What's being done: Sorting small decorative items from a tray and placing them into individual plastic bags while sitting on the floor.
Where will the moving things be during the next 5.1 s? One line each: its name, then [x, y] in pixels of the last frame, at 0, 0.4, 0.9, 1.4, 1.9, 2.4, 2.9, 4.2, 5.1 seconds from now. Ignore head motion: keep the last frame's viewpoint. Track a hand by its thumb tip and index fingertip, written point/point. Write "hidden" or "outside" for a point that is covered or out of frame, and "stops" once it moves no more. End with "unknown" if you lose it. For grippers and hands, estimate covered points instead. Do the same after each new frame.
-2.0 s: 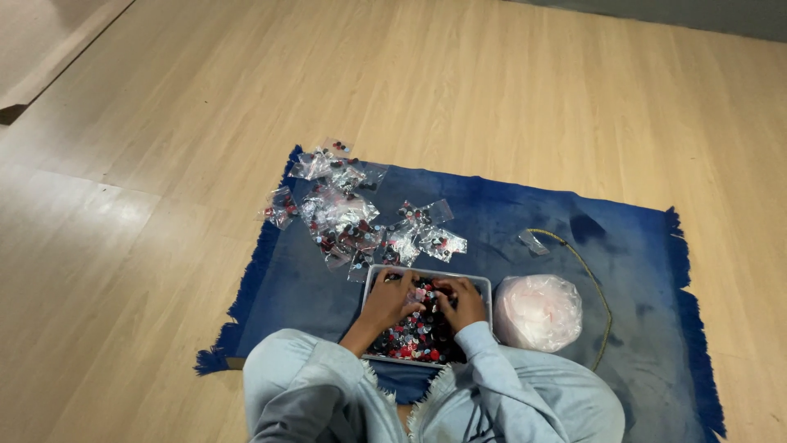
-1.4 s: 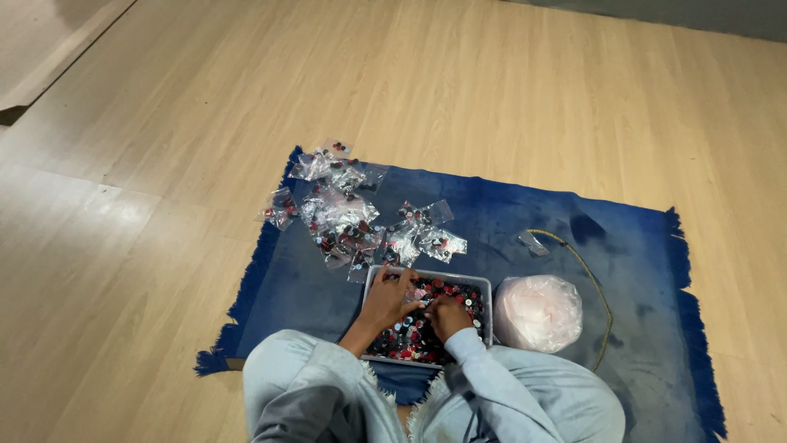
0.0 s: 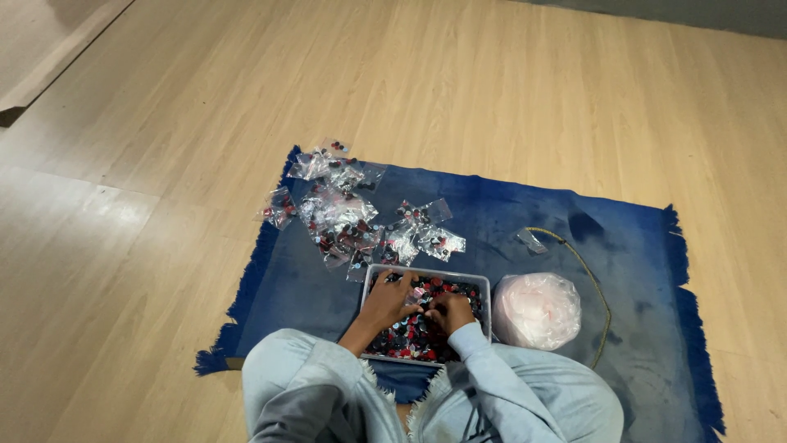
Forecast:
small clear plastic bag: [414, 295] [414, 295] [415, 296] [411, 289] [410, 289] [410, 290] [417, 296] [418, 298] [403, 284]
left hand: [420, 311]/[414, 279] [422, 312]/[415, 280] [422, 306]/[413, 278] [415, 291]/[405, 266] [415, 294]/[406, 267] [416, 296]/[407, 267] [420, 305]/[419, 276] [422, 317]/[419, 282] [408, 291]/[401, 263]
right hand: [430, 315]/[433, 307] [435, 298]/[439, 283] [428, 294]/[433, 277] [415, 339]/[408, 328] [429, 321]/[430, 314] [430, 312]/[431, 310] [426, 296]/[430, 291] [426, 295]/[432, 294] [401, 354]/[391, 345]

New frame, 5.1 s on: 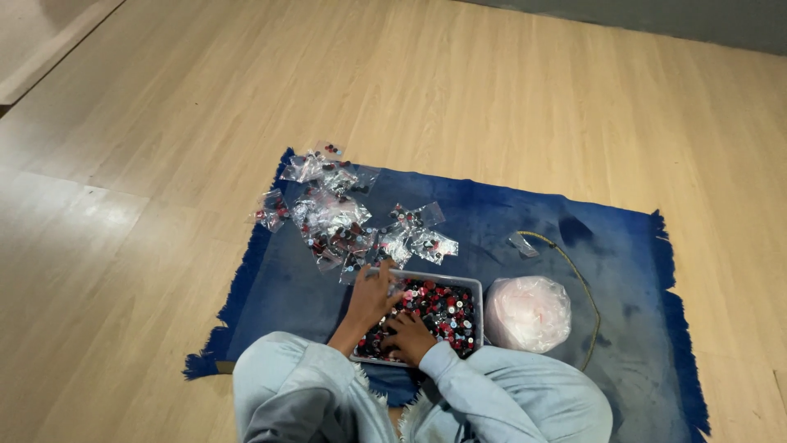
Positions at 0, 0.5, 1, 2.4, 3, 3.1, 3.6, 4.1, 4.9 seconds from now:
small clear plastic bag: [396, 287] [397, 290] [410, 302] [401, 296] [402, 295] [402, 295] [410, 303] [401, 289] [400, 292]
left hand: [401, 294]/[394, 266] [404, 297]/[397, 268] [415, 322]/[409, 285] [409, 307]/[403, 270] [409, 307]/[401, 269] [410, 308]/[403, 269] [413, 318]/[413, 282] [408, 297]/[399, 263] [407, 301]/[400, 266]
right hand: [394, 357]/[384, 348] [419, 323]/[418, 318] [415, 304]/[416, 294] [417, 343]/[409, 338] [423, 326]/[419, 315] [421, 326]/[422, 312] [414, 308]/[417, 296] [395, 337]/[393, 311] [428, 324]/[425, 318]

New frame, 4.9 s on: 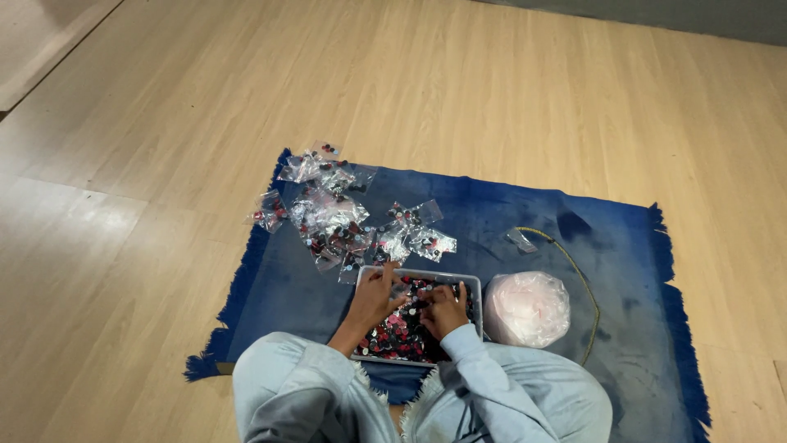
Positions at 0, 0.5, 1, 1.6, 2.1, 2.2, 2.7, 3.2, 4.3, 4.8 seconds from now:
left hand: [406, 299]/[397, 265] [404, 312]/[406, 274] [411, 309]/[410, 278] [409, 307]/[406, 273] [413, 317]/[409, 281] [410, 316]/[409, 279] [403, 294]/[395, 262] [403, 296]/[396, 263] [413, 313]/[411, 276] [413, 308]/[407, 281]
right hand: [427, 322]/[424, 316] [408, 310]/[410, 301] [441, 309]/[449, 298] [403, 330]/[408, 323] [412, 304]/[414, 287] [408, 306]/[411, 284] [401, 329]/[397, 306] [429, 335]/[424, 334] [414, 304]/[414, 297] [433, 320]/[453, 317]

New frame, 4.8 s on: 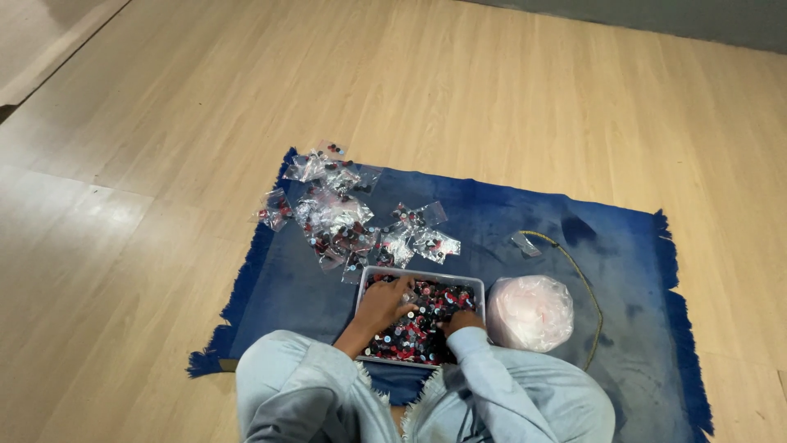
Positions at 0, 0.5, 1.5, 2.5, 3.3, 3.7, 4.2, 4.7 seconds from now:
small clear plastic bag: [409, 298] [406, 295] [397, 283] [399, 286] [409, 295] stops
left hand: [416, 309]/[410, 282] [410, 304]/[410, 284] [407, 288]/[394, 250] [409, 295]/[398, 254] [413, 308]/[411, 264] [414, 303]/[411, 289] [412, 303]/[409, 289] [412, 306]/[413, 275]
right hand: [435, 321]/[455, 319] [411, 314]/[413, 305] [412, 304]/[415, 294] [426, 311]/[428, 308] [421, 298]/[422, 288] [430, 320]/[438, 299] [405, 343]/[413, 329] [425, 304]/[428, 302]

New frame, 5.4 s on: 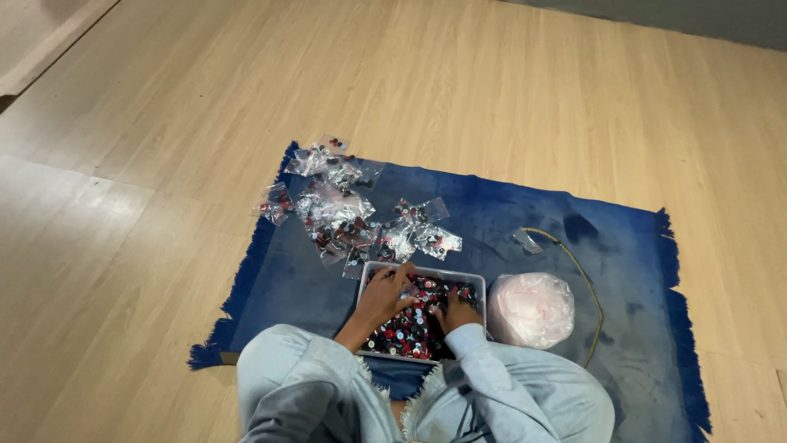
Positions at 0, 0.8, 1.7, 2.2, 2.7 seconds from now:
right hand: [431, 309]/[450, 299] [419, 312]/[420, 306] [405, 312]/[410, 297] [429, 331]/[426, 326] [429, 293]/[430, 282]

